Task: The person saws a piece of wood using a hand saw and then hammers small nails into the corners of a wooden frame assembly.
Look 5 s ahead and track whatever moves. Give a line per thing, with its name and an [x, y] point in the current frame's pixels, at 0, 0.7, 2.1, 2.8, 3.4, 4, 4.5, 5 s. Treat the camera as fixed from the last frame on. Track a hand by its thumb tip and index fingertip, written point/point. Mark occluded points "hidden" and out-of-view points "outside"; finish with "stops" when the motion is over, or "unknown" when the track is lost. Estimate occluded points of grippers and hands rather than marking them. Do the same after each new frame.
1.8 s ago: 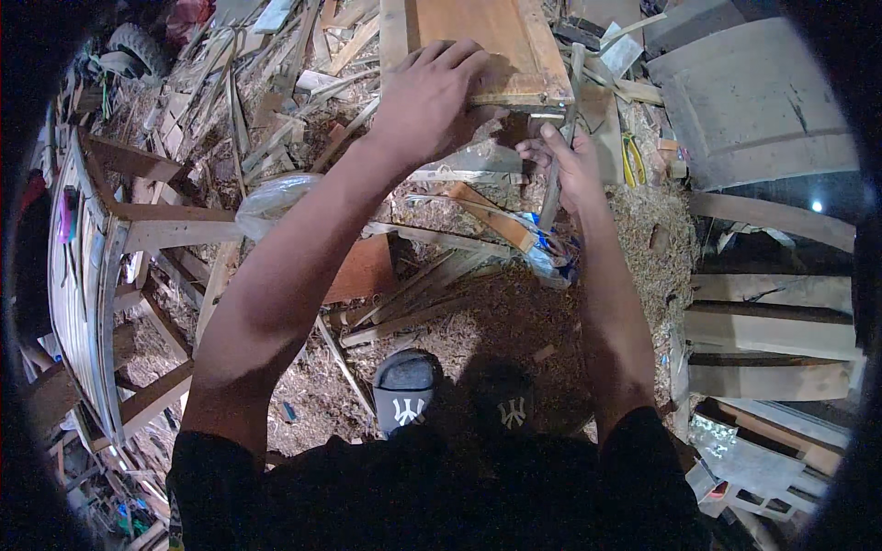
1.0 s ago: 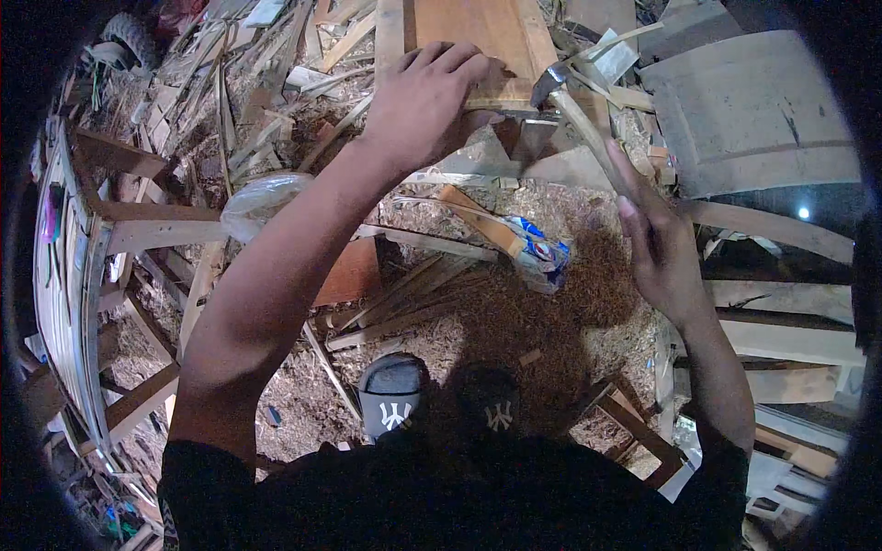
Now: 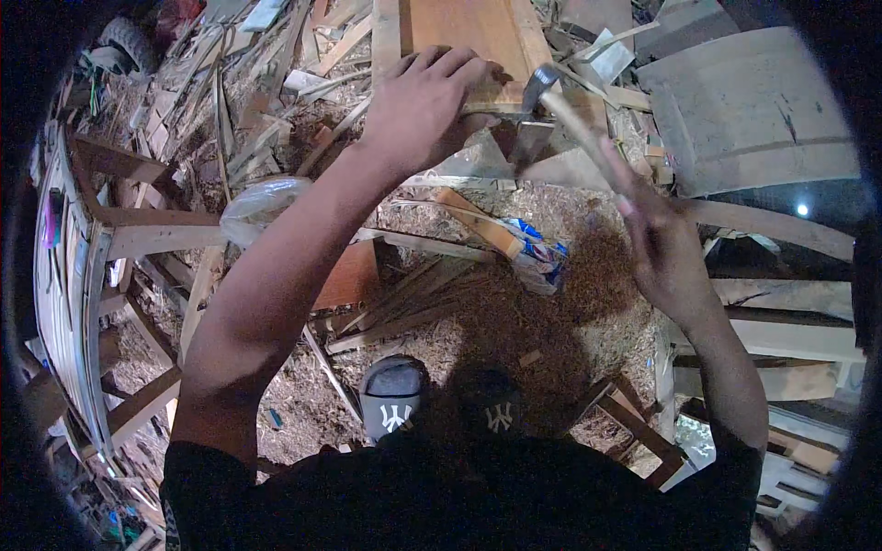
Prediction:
hammer with wooden handle: [580, 131] [589, 123] [610, 113] [626, 105] [622, 123] [571, 133] stops
right hand: [627, 198]/[608, 139] [640, 196]/[621, 127] [637, 209]/[631, 145] [637, 206]/[643, 137] [618, 193]/[643, 134] [527, 127]/[527, 118] [528, 126]/[527, 121] [527, 126]/[524, 125]

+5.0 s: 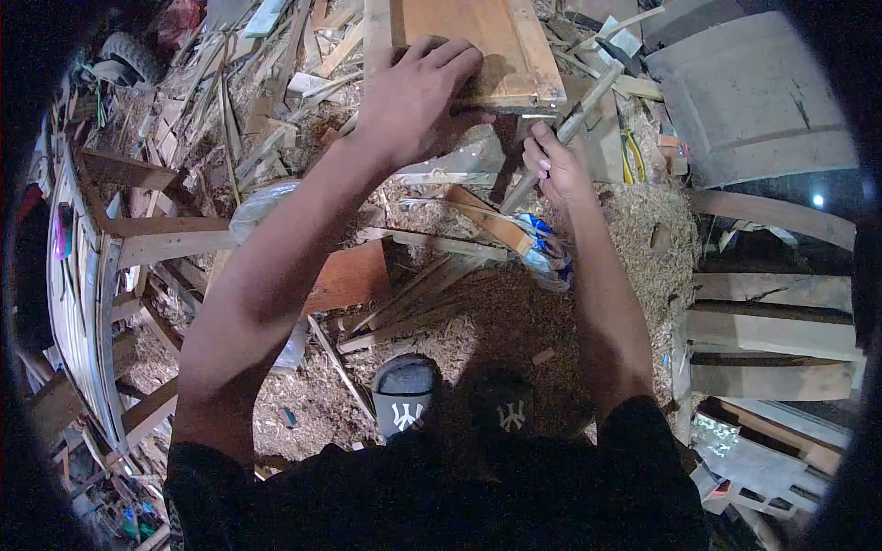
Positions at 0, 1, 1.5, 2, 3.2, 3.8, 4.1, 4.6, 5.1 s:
hammer with wooden handle: [573, 123] [588, 135] [560, 135] [602, 113] [612, 114] [612, 119] [593, 128] [569, 144] [581, 131]
right hand: [533, 120]/[531, 119] [613, 204]/[602, 144] [606, 210]/[590, 150] [622, 220]/[597, 152] [616, 211]/[593, 138] [618, 229]/[589, 142] [622, 237]/[601, 155] [615, 243]/[591, 156] [616, 240]/[603, 150]

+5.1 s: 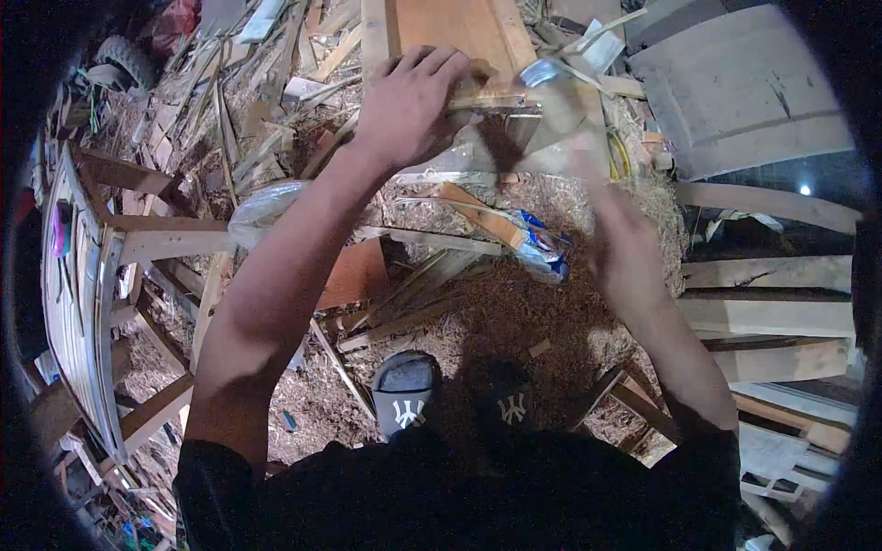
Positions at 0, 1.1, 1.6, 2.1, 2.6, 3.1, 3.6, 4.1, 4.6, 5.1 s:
hammer with wooden handle: [569, 124] hidden hidden hidden hidden [583, 180] stops
wooden frame assembly with orange-brown panel: [446, 39] [420, 50] [442, 54] [446, 60] [439, 62] [410, 49] [426, 75] [435, 73] [464, 30] [463, 30]
left hand: [461, 111]/[460, 61] [396, 57]/[372, 50] [403, 55]/[395, 63] [406, 56]/[395, 63] [395, 58]/[385, 61] [351, 46]/[348, 56] [348, 57]/[347, 61] [356, 56]/[351, 59] [401, 26]/[390, 29] [400, 28]/[390, 25]
right hand: [605, 228]/[589, 141] [498, 139]/[504, 106] [493, 139]/[491, 127] [494, 145]/[491, 136] [493, 152]/[509, 146] [560, 109]/[564, 77] [581, 65]/[568, 37] [589, 64]/[593, 36] [551, 41]/[522, 44] [550, 52]/[522, 50]

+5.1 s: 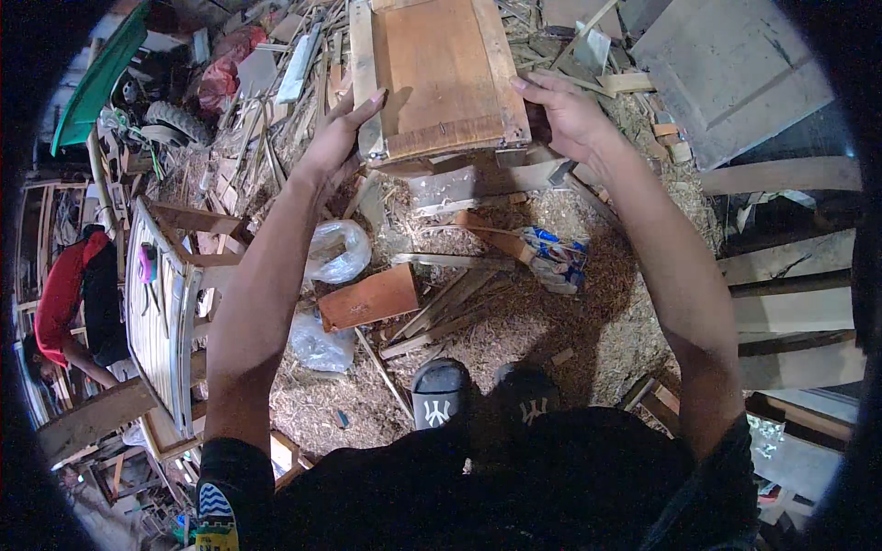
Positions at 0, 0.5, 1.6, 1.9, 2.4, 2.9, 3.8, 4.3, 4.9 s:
hammer with wooden handle: [583, 190] [583, 190] [556, 183] [546, 190] [561, 168] [546, 195] [565, 182] [547, 182] [540, 185]
wooden frame assembly with orange-brown panel: [437, 77] [438, 88] [442, 93] stops
left hand: [383, 91]/[383, 84] [395, 104]/[399, 107] [412, 113]/[410, 114] [416, 110]/[413, 112] [415, 109]/[414, 109] [414, 112]/[408, 109] [417, 114]/[414, 118] stops
right hand: [515, 76]/[497, 79] [508, 82]/[501, 89] [587, 232]/[582, 186] [581, 240]/[565, 192] [581, 236]/[570, 180] [581, 244]/[563, 195] [593, 254]/[570, 203] [584, 244]/[562, 193] [586, 244]/[556, 190]

